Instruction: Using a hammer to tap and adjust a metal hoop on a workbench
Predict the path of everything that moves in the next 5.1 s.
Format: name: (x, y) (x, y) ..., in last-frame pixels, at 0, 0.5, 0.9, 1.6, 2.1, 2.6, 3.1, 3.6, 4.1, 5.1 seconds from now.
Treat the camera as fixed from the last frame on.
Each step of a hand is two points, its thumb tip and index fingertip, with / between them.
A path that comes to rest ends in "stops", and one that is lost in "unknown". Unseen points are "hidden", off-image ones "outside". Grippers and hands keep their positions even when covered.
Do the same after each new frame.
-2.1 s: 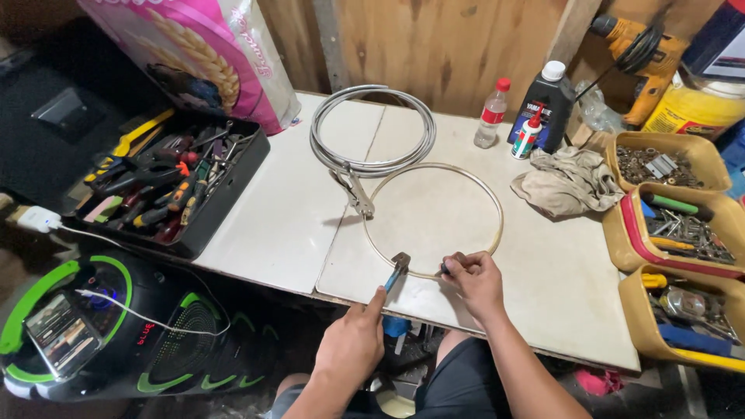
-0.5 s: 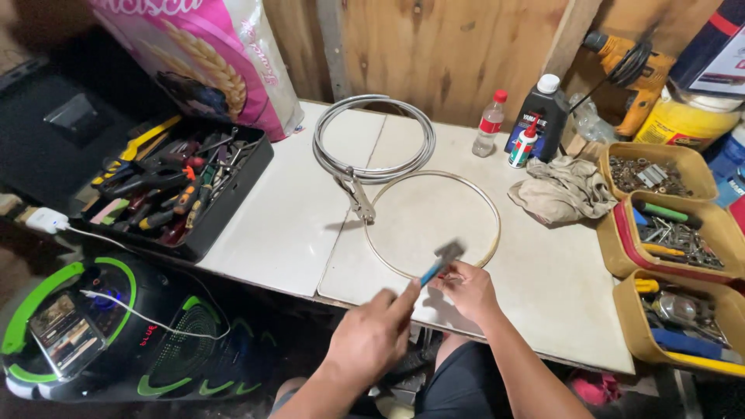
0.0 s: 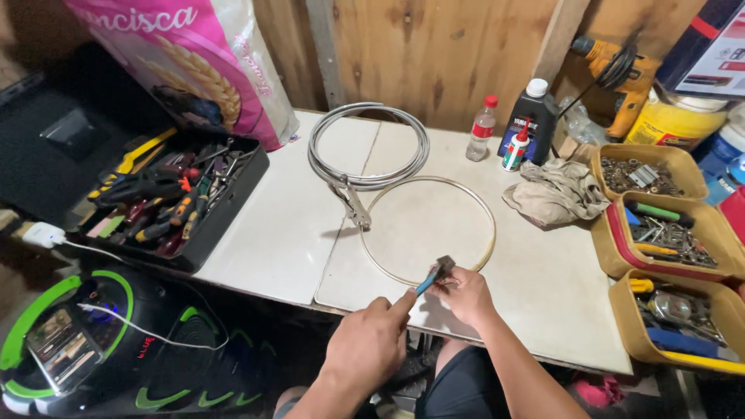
claw hammer with blue handle: (424, 285) (383, 281) (382, 287) (387, 291) (388, 293) (388, 294) (389, 293) (396, 277) (413, 267) (411, 260)
stubby red and black screwdriver: (442, 277) (439, 274) (439, 275) (486, 265) (446, 278) (446, 280) (445, 280) (439, 278) stops
left hand: (404, 326)/(414, 291) (373, 318)/(374, 289) (369, 321)/(370, 293) (374, 331)/(375, 299) (379, 331)/(379, 300) (378, 332)/(379, 300) (378, 332)/(379, 301) (387, 313)/(386, 278) (404, 307)/(400, 267) (399, 308)/(397, 273)
right hand: (428, 289)/(429, 277) (426, 286)/(432, 271) (431, 283)/(437, 269) (493, 262)/(485, 265) (447, 275)/(449, 270) (447, 277)/(451, 273) (440, 284)/(448, 274) (427, 289)/(436, 274) (423, 291)/(432, 272) (420, 295)/(431, 274)

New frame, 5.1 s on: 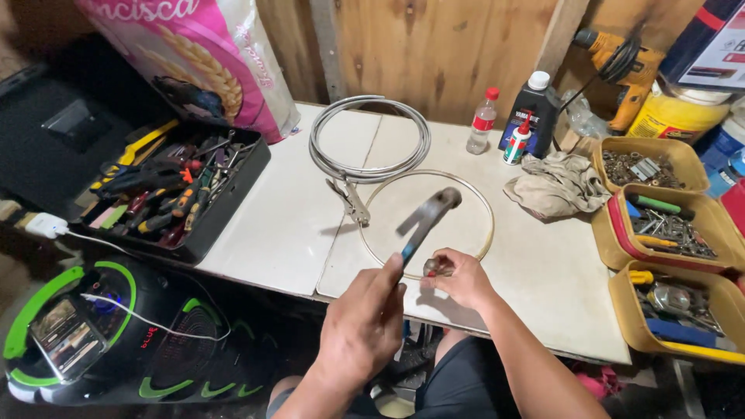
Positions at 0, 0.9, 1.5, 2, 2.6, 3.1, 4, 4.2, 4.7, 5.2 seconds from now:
claw hammer with blue handle: (411, 248) (359, 277) (319, 276) (319, 276) (319, 276) (319, 276) (319, 276) (319, 276) (319, 276) (324, 269)
stubby red and black screwdriver: (434, 268) (432, 269) (432, 270) (433, 269) (447, 267) (528, 263) (542, 266) (542, 264) (548, 263) (467, 258)
left hand: (400, 294)/(398, 259) (351, 312)/(351, 284) (339, 282)/(302, 237) (389, 294)/(384, 279) (399, 252)/(403, 241) (399, 249)/(403, 233) (403, 237)/(404, 224) (401, 235)/(401, 224) (396, 245)/(400, 234) (321, 278)/(324, 259)
right hand: (420, 285)/(430, 265) (423, 286)/(430, 270) (422, 290)/(430, 269) (425, 282)/(434, 258) (442, 263)/(444, 259) (545, 258)/(529, 259) (549, 269)/(548, 260) (551, 267)/(547, 260) (556, 257)/(554, 260) (474, 255)/(474, 239)

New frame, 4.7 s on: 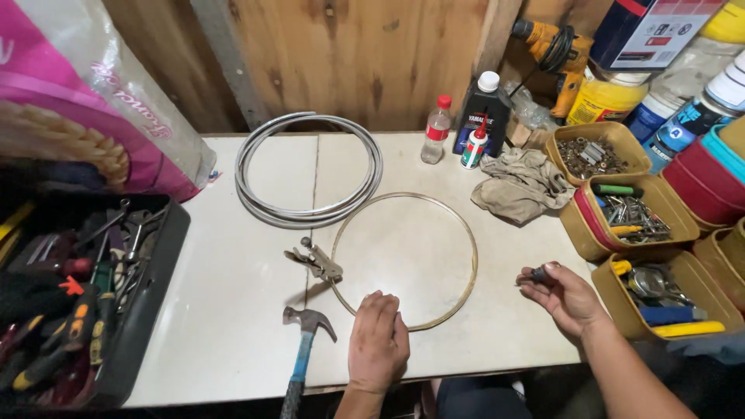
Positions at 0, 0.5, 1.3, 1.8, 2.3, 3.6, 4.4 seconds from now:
claw hammer with blue handle: (303, 356) (305, 346) (298, 357) (298, 354) (355, 360) (417, 344) (361, 340)
stubby red and black screwdriver: (540, 275) (468, 298) (437, 306) (439, 308) (434, 312) (435, 324) (439, 316)
left hand: (396, 315)/(397, 301) (312, 374)/(308, 348) (314, 403)/(310, 356) (313, 403)/(309, 358) (378, 403)/(357, 369) (427, 415)/(424, 368) (372, 400)/(364, 366)
right hand: (547, 267)/(545, 271) (476, 294)/(469, 275) (436, 320)/(436, 294) (437, 321)/(435, 295) (434, 326)/(424, 310) (430, 333)/(426, 326) (431, 334)/(430, 314)

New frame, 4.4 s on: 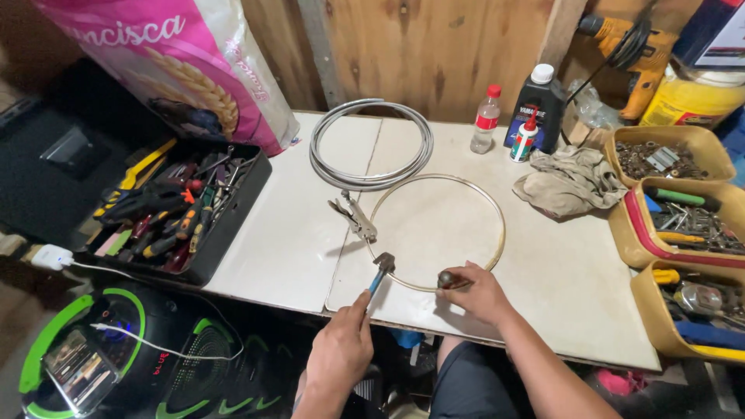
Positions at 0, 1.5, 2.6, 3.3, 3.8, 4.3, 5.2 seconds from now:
claw hammer with blue handle: (375, 284) (381, 293) (381, 294) (382, 295) (436, 288) (431, 299) (431, 291)
stubby red and black screwdriver: (448, 280) (466, 283) (466, 282) (455, 283) (457, 284) (455, 287) (454, 281)
left hand: (368, 320)/(367, 293) (370, 334)/(374, 302) (372, 336)/(374, 303) (373, 337)/(376, 303) (415, 334)/(423, 297) stops
right hand: (438, 294)/(441, 278) (461, 289)/(469, 273) (462, 286)/(468, 274) (448, 293)/(453, 276) (441, 297)/(446, 282) stops

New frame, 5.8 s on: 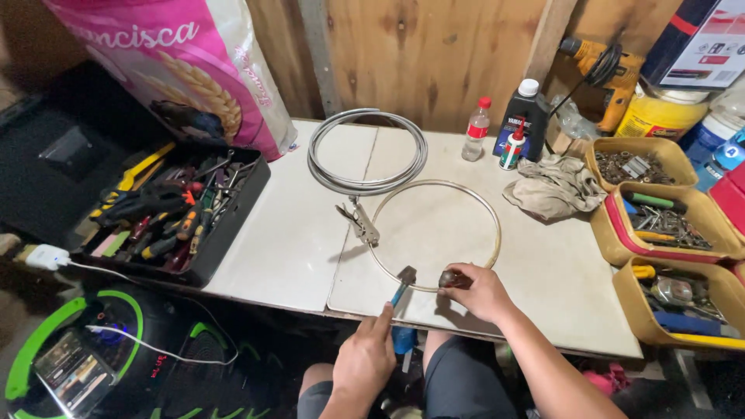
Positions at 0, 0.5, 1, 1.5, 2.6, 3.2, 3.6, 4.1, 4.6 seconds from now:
claw hammer with blue handle: (397, 297) (398, 292) (400, 294) (401, 294) (427, 271) (445, 285) (435, 268) (440, 276) (426, 290)
stubby red and black screwdriver: (451, 279) (465, 283) (458, 280) (460, 282) (453, 281) (455, 285) (447, 280) stops
left hand: (389, 334)/(392, 305) (387, 331)/(390, 301) (389, 332)/(392, 301) (390, 331)/(392, 302) (415, 313)/(416, 281) (426, 327)/(432, 294) (421, 312)/(425, 280) (419, 322)/(426, 287) (410, 327)/(417, 293)
right hand: (441, 291)/(444, 275) (463, 281)/(464, 279) (460, 278)/(462, 275) (461, 279)/(463, 276) (439, 293)/(448, 280) (440, 296)/(448, 288) (433, 293)/(439, 279) (432, 292)/(450, 292) (429, 293)/(443, 290)

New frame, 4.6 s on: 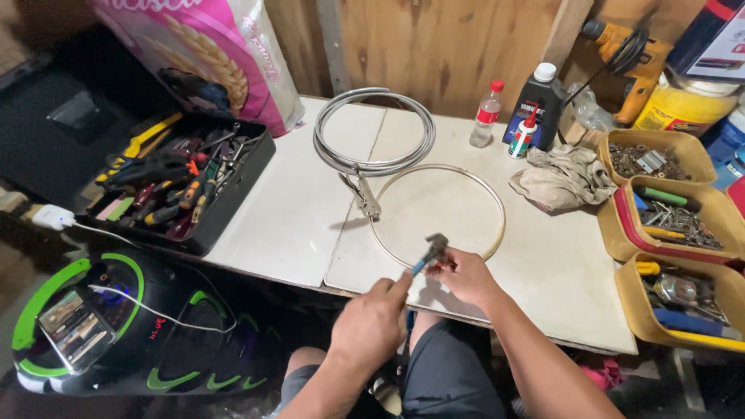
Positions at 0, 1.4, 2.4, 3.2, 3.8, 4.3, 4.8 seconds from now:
claw hammer with blue handle: (419, 267) (396, 273) (435, 257) (393, 275) stops
stubby red and black screwdriver: (442, 264) (458, 269) (455, 271) (457, 268) (484, 274) (476, 266) (499, 268)
left hand: (400, 302)/(410, 269) (385, 308)/(390, 280) (422, 297)/(421, 268) (383, 314)/(385, 285) stops
right hand: (424, 272)/(439, 271) (455, 278)/(450, 262) (450, 282)/(448, 265) (444, 275)/(451, 261) (494, 265)/(487, 268) (468, 274)/(476, 262) (501, 267)/(507, 262)

